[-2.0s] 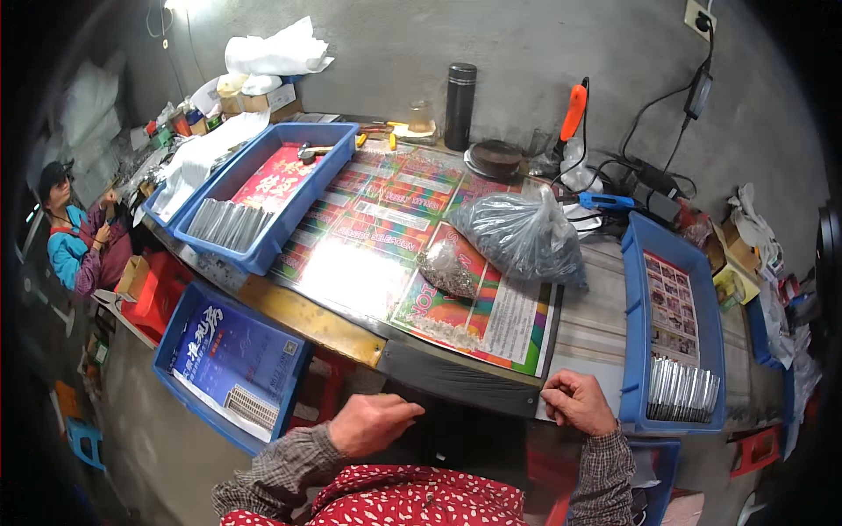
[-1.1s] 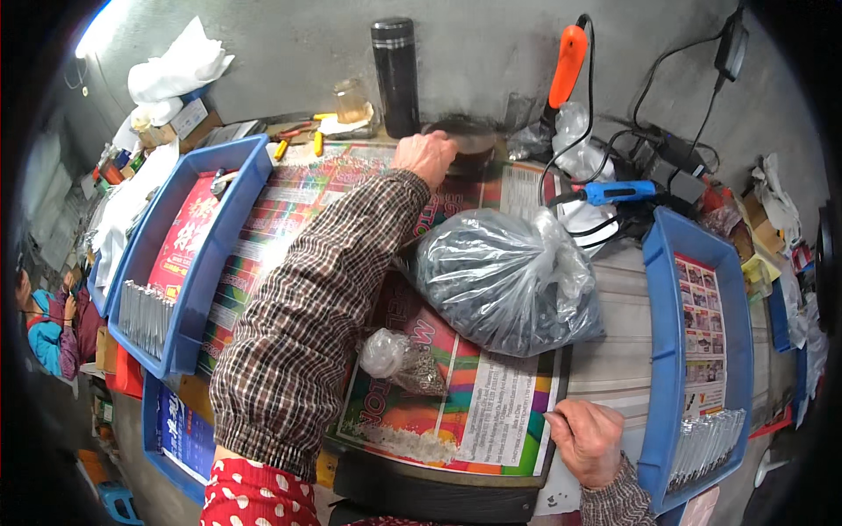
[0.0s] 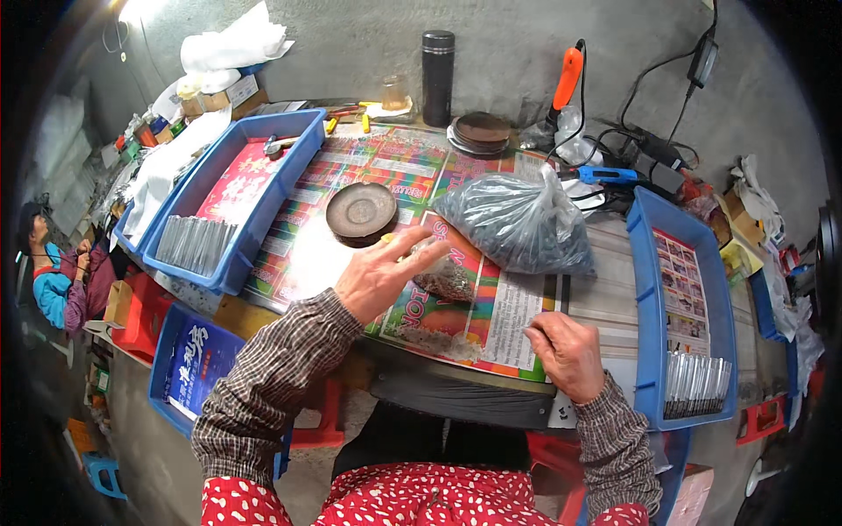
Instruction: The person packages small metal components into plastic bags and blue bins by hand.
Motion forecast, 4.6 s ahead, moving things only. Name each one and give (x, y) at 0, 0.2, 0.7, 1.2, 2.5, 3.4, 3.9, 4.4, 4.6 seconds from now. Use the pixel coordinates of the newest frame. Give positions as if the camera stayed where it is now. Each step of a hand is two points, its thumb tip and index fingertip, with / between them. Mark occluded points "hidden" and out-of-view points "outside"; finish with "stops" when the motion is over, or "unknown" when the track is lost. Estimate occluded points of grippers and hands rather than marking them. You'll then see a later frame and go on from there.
small clear bag of metal parts: (445, 277) (445, 277) (445, 280) (451, 305) (452, 294) (457, 290) (455, 322) (450, 341) (459, 351)
left hand: (409, 259)/(438, 239) (414, 257)/(442, 239) (451, 271)/(444, 255) (458, 277)/(447, 279) (451, 271)/(461, 247) (466, 257)/(477, 243) (471, 260)/(472, 242) (476, 271)/(478, 258) (485, 281)/(486, 268)
right hand: (527, 333)/(535, 326) (503, 322)/(509, 312) (459, 285)/(459, 252) (467, 292)/(464, 256) (489, 270)/(484, 252) (468, 303)/(466, 270) (483, 309)/(479, 268) (470, 349)/(470, 312) (470, 332)/(476, 292)

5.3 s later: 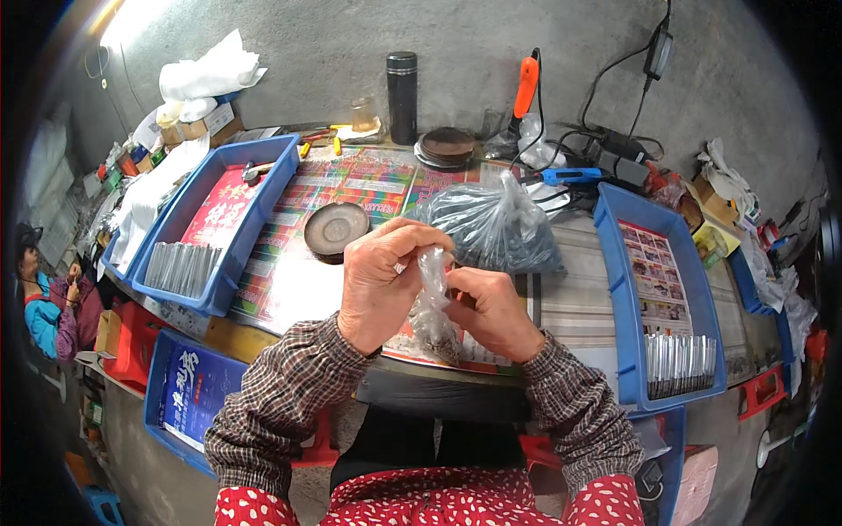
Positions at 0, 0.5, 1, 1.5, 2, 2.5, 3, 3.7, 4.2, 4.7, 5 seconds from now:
small clear bag of metal parts: (433, 313) (439, 299) (444, 303) (446, 284) (448, 274) (442, 279) (441, 294) (439, 295) (448, 296) (450, 297) (453, 315)
left hand: (433, 259)/(445, 241) (440, 282)/(425, 272) (442, 282)/(441, 265) (430, 263)/(417, 257) (423, 248)/(418, 245) (413, 246)/(420, 246) (427, 260)/(431, 255) (433, 260)/(425, 253) (433, 261)/(421, 231) (420, 270)/(434, 246) (438, 313)/(445, 296)
right hand: (441, 308)/(440, 286) (467, 287)/(467, 286) (469, 277)/(465, 269) (475, 271)/(469, 280) (487, 253)/(478, 259) (482, 265)/(487, 237) (467, 269)/(470, 254) (462, 265)/(469, 247) (495, 257)/(497, 256) (506, 262)/(509, 243) (484, 278)/(484, 254)

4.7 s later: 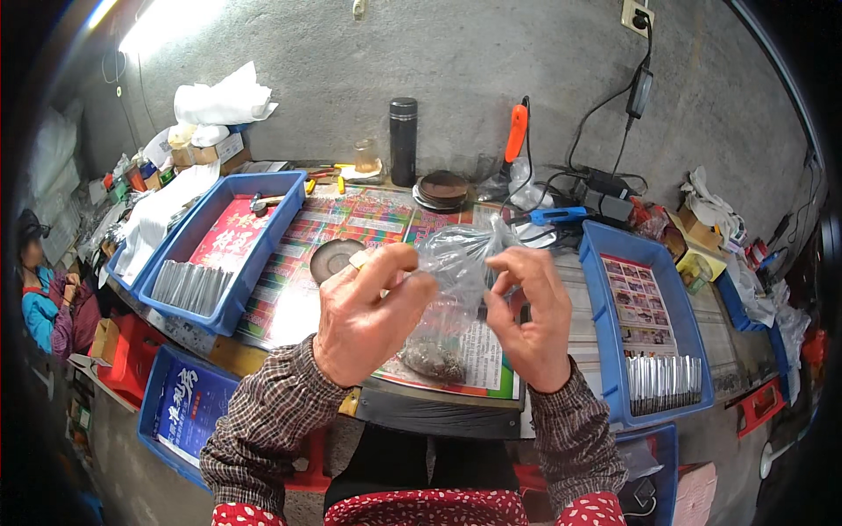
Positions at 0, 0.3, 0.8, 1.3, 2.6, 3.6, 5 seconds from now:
small clear bag of metal parts: (442, 322) (444, 337) (443, 326) (437, 337) (465, 329) (473, 328) (557, 267)
black thermos bottle: (404, 150) (404, 150) (404, 150) (404, 150) (404, 150) (399, 144) (417, 299)
black thermos lid: (404, 108) (404, 108) (404, 108) (404, 108) (404, 108) (402, 97) (416, 238)
left hand: (416, 299)/(429, 278) (431, 335)/(438, 320) (388, 300)/(382, 293) (430, 305)/(431, 290) (377, 207)/(370, 194) (408, 139)/(381, 126) (428, 318)/(408, 273)
right hand: (490, 292)/(492, 276) (471, 306)/(471, 285) (505, 312)/(516, 302) (473, 325)/(470, 289) (528, 307)/(536, 288) (486, 360)/(537, 291) (528, 288)/(554, 247)

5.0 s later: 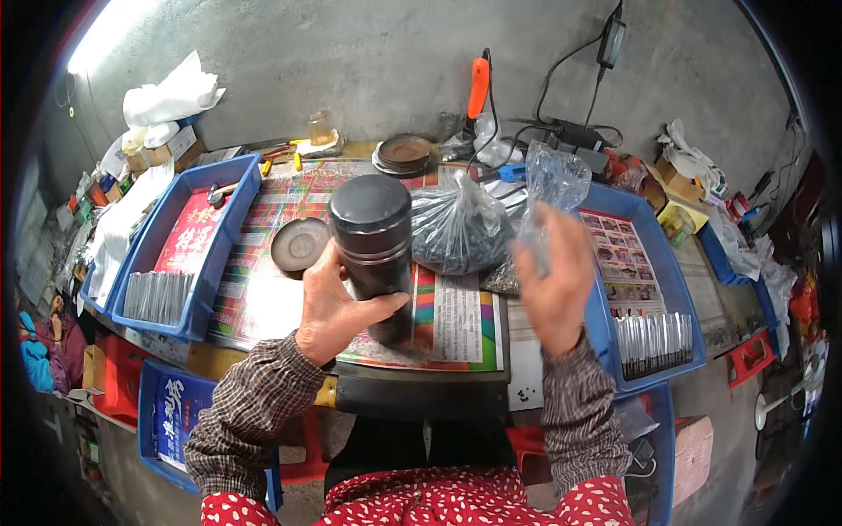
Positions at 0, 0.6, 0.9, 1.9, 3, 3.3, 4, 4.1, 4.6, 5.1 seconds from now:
black thermos bottle: (382, 283) (424, 294) (443, 323) (627, 502) (658, 479) (670, 495) (630, 469) (627, 470) (568, 430) (621, 390)
black thermos lid: (371, 214) (434, 237) (448, 287) hidden (733, 459) (732, 472) (675, 435) (670, 434) (642, 383) (534, 356)
left hand: (401, 296)/(375, 248) (445, 291)/(409, 217) (453, 299)/(453, 180) (508, 445)/(516, 246) (561, 426)/(533, 300) (560, 455)/(539, 320) (548, 411)/(539, 314) (548, 400)/(540, 320) (517, 304)/(482, 231) (515, 369)/(531, 313)
right hand: (508, 254)/(534, 208) (397, 324)/(422, 258) (408, 337)/(435, 264) (437, 454)/(450, 353) (454, 444)/(506, 349) (453, 461)/(480, 365) (458, 450)/(499, 364) (457, 447)/(503, 364) (466, 447)/(520, 366) (550, 417)/(596, 369)

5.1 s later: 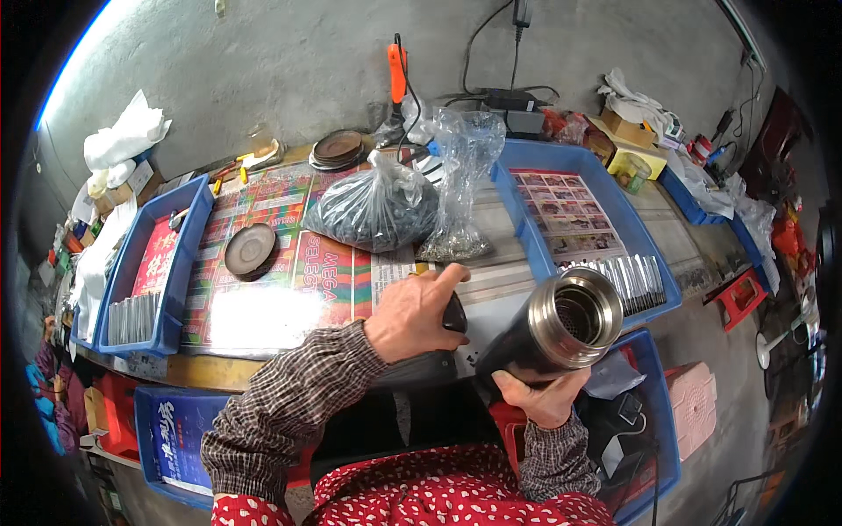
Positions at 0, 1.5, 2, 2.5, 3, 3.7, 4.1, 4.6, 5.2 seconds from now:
black thermos bottle: (550, 335) (508, 285) (488, 278) (463, 262) (446, 273) (454, 363) (472, 372) stops
black thermos lid: (451, 313) hidden hidden hidden hidden (474, 299) stops
small tea-stained glass cup: (261, 141) (261, 141) (257, 139) (250, 141) (245, 196) (340, 353) (368, 380) stops
left hand: (457, 334)/(460, 275) (259, 150)/(267, 126) (257, 147)/(261, 136) (250, 149)/(247, 136) (286, 226)/(277, 196) (370, 380)/(338, 319) (380, 406)/(356, 347) (384, 406)/(359, 350) unknown
right hand: (493, 377)/(536, 322) (475, 289)/(451, 312) (492, 273)/(464, 266) (429, 302)/(474, 226) (406, 329)/(442, 259) (441, 397)/(461, 325) (472, 408)/(481, 333) (491, 397)/(480, 331) (508, 400)/(474, 325)

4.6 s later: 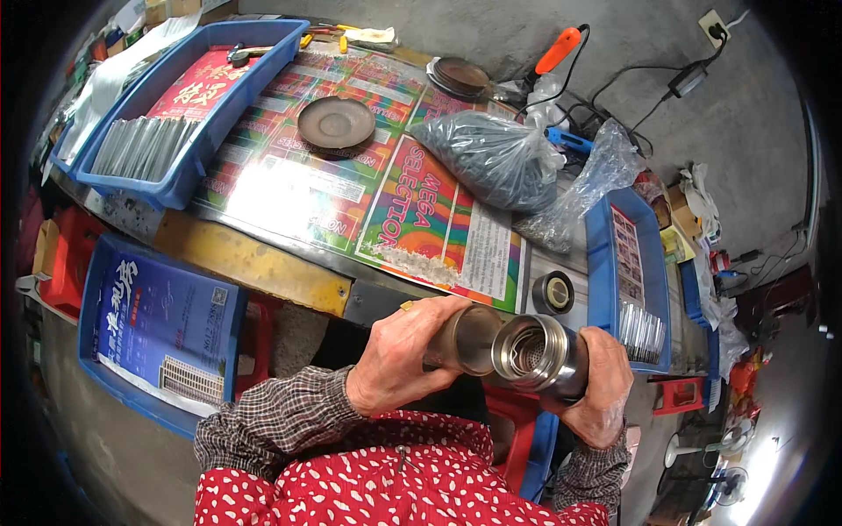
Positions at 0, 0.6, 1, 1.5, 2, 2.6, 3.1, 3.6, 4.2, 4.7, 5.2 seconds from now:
black thermos bottle: (547, 359) (550, 356) (548, 353) (549, 350) (547, 347) (551, 342) (581, 328) (603, 356) (593, 363) (582, 362) (541, 369)
black thermos lid: (554, 292) (554, 292) (554, 292) (554, 292) (554, 292) (554, 292) (554, 292) (554, 292) (554, 292) (551, 310) (539, 342)
small tea-stained glass cup: (466, 339) (467, 339) (468, 339) (466, 335) (467, 332) (472, 329) (486, 300) (463, 246) (494, 253) stops
right hand: (547, 386)/(584, 329) (560, 393)/(589, 324) (565, 394)/(590, 323) (567, 389)/(593, 320) (567, 388)/(594, 317) (565, 384)/(597, 313) (550, 374)/(594, 315) (561, 383)/(603, 343) (559, 385)/(599, 345) (550, 387)/(593, 348) (521, 398)/(569, 354)

